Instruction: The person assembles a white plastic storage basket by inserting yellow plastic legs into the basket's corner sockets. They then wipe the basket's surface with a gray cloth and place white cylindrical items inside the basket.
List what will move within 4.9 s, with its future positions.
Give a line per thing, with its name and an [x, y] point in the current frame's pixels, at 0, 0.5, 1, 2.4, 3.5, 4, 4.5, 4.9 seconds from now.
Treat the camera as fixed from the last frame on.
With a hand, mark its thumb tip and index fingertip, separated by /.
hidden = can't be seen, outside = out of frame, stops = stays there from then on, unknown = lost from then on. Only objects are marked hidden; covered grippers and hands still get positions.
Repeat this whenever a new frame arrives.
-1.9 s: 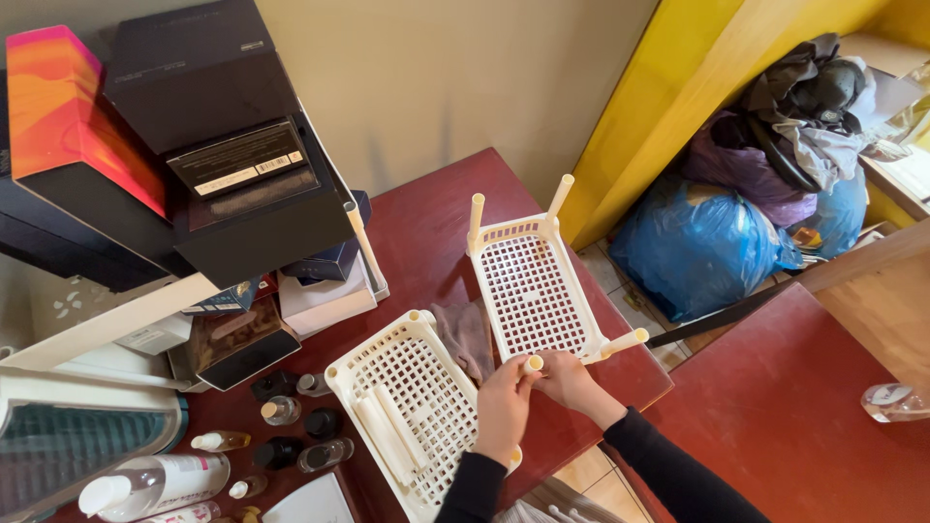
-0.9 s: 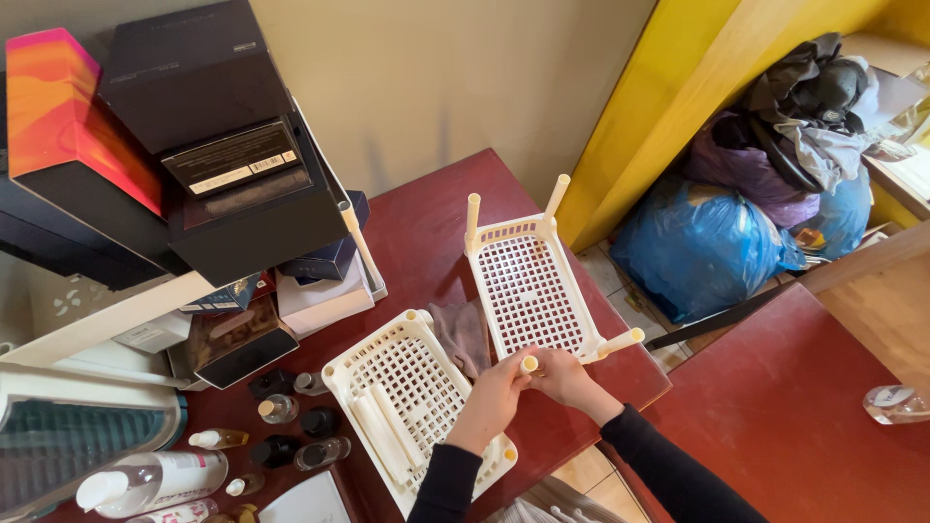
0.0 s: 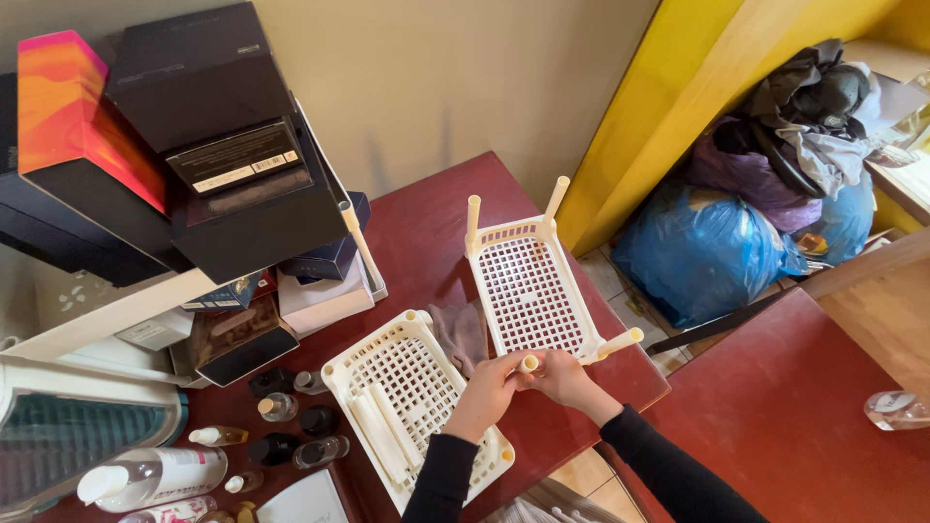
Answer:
cream plastic tube leg: [523, 370] [521, 365] [524, 368] [443, 351] [416, 395] [405, 408] stops
left hand: [529, 377]/[536, 352] [534, 361]/[525, 351] [526, 370]/[528, 350] [461, 353]/[442, 357] [415, 361]/[395, 345] [615, 367]/[608, 323] [628, 347]/[632, 334] [627, 348]/[633, 331]
right hand: [521, 382]/[522, 369] [523, 378]/[525, 367] [523, 378]/[522, 364] [518, 389]/[514, 368] [448, 386]/[448, 373] [648, 335]/[649, 326] [613, 363]/[607, 326] [603, 363]/[601, 352]

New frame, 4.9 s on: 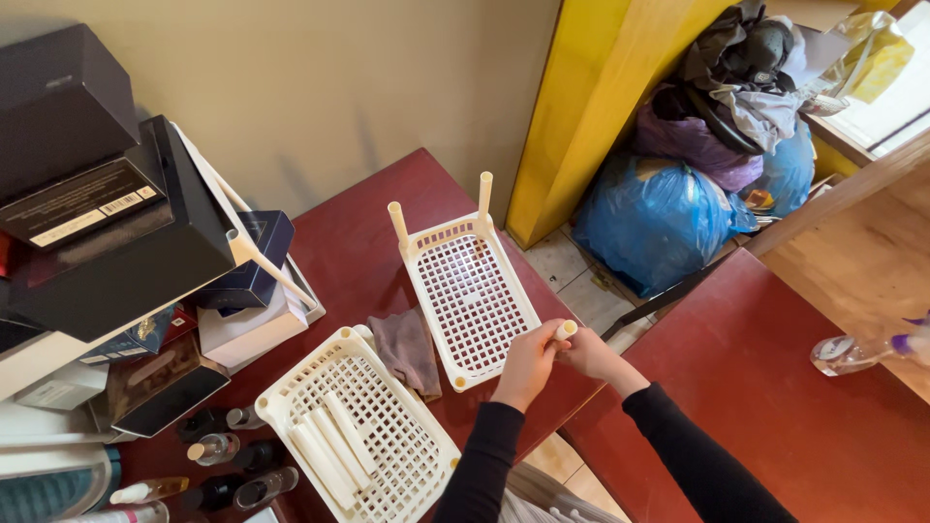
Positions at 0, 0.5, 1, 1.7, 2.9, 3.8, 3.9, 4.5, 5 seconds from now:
cream plastic tube leg: [559, 334] [559, 336] [561, 332] [556, 332] [553, 338] [549, 333] [554, 330] [372, 363] [379, 419]
left hand: [561, 340]/[566, 322] [566, 343]/[564, 323] [565, 335]/[564, 321] [561, 337]/[559, 323] [562, 346]/[570, 325] [558, 344]/[557, 328] [568, 335]/[552, 328] [396, 376]/[358, 355] [372, 416]/[345, 394]
right hand: [552, 353]/[551, 342] [554, 351]/[551, 341] [555, 352]/[556, 348] [551, 352]/[550, 347] [547, 360]/[544, 350] [544, 362]/[542, 355] [541, 362]/[539, 352] [529, 354]/[518, 324] [392, 438]/[381, 407]

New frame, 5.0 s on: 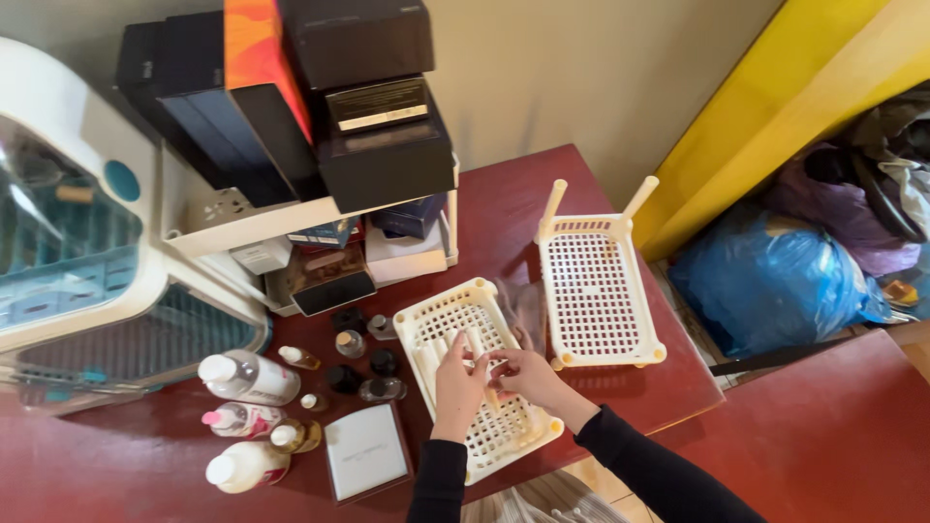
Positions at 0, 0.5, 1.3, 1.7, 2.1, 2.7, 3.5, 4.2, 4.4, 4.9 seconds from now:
white plastic lattice basket: [597, 293] [597, 293] [606, 304] [624, 317] [637, 322] [647, 314] stops
cream plastic tube leg: [481, 366] [466, 370] [458, 366] stops
cream plastic tube leg: [552, 205] [552, 205] [552, 205] [552, 205] [552, 205] [573, 252] [578, 247] [574, 252] stops
left hand: [485, 358]/[462, 333] [442, 357]/[446, 340] [612, 397]/[612, 379] [650, 387]/[648, 368] [588, 280]/[559, 238] [581, 251]/[589, 238] [588, 256]/[586, 228] [583, 259]/[576, 244] [572, 261]/[581, 245] [581, 261]/[574, 249]
right hand: [496, 383]/[487, 356] [478, 380]/[475, 361] [619, 366]/[614, 365] [646, 365]/[649, 359] [601, 345]/[598, 320] [564, 295]/[573, 266] stops

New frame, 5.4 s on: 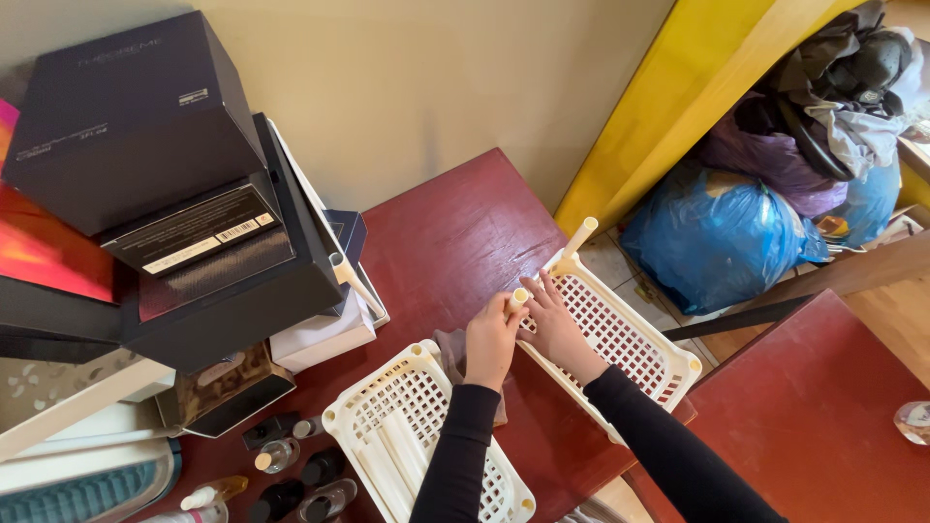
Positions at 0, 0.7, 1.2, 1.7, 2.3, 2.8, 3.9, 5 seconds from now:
white plastic lattice basket: [607, 344] [605, 347] [601, 354] [594, 355] [598, 354] [591, 360] [608, 368] [580, 364]
cream plastic tube leg: [514, 305] [499, 279] [424, 372] [428, 437] stops
cream plastic tube leg: [580, 237] [580, 237] [580, 237] [580, 237] [580, 237] [580, 237] [567, 251] [486, 375]
left hand: [525, 308]/[513, 299] [522, 289]/[496, 295] [444, 386]/[406, 359] [428, 453]/[400, 426] [502, 390]/[495, 363] [547, 314]/[520, 273] [566, 252]/[572, 237] [500, 362]/[486, 357]
right hand: [515, 336]/[515, 297] [514, 337]/[516, 291] [497, 358]/[496, 329] [449, 456]/[441, 429] [532, 370]/[532, 341] [544, 371]/[546, 347] [558, 282]/[559, 271] [523, 369]/[520, 345]

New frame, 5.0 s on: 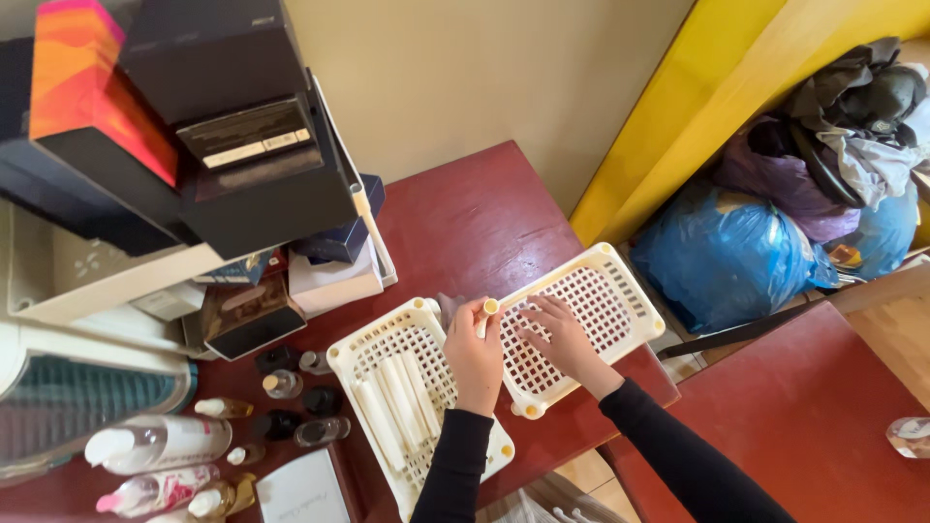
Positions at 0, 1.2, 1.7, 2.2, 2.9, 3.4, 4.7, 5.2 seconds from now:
white plastic lattice basket: [573, 327] [539, 292] [544, 288] [539, 287] stops
cream plastic tube leg: [484, 318] [530, 379] [541, 369] stops
left hand: [498, 310]/[486, 304] [551, 367]/[528, 364] [543, 372]/[546, 352] [544, 366]/[535, 349] [540, 369]/[535, 353] [535, 365]/[542, 347] [544, 371]/[546, 357] [552, 367]/[541, 347]
right hand: [520, 334]/[520, 312] [571, 372]/[560, 363] [541, 383]/[540, 370] [539, 378]/[538, 368] [539, 377]/[542, 369] [537, 378]/[538, 368] [533, 376]/[541, 369] [540, 370]/[539, 365]

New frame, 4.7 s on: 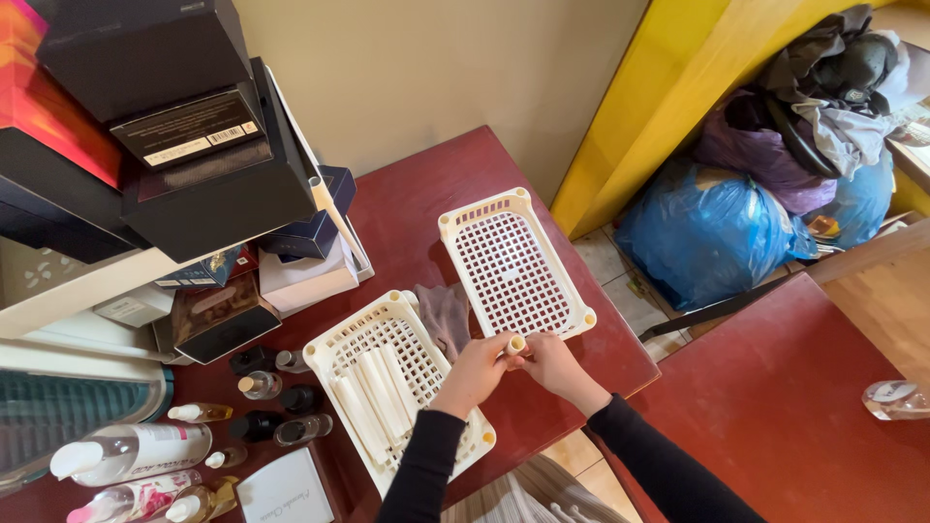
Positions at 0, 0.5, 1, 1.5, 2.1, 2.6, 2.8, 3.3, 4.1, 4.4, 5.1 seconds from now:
right hand: [513, 364]/[522, 357] [521, 358]/[520, 353] [518, 360]/[522, 354] [514, 365]/[520, 355] [518, 364]/[514, 347] [504, 356]/[513, 338] [507, 347]/[513, 344] [499, 354]/[515, 349] [503, 362]/[521, 351] [502, 356]/[522, 356] [515, 362]/[515, 353]

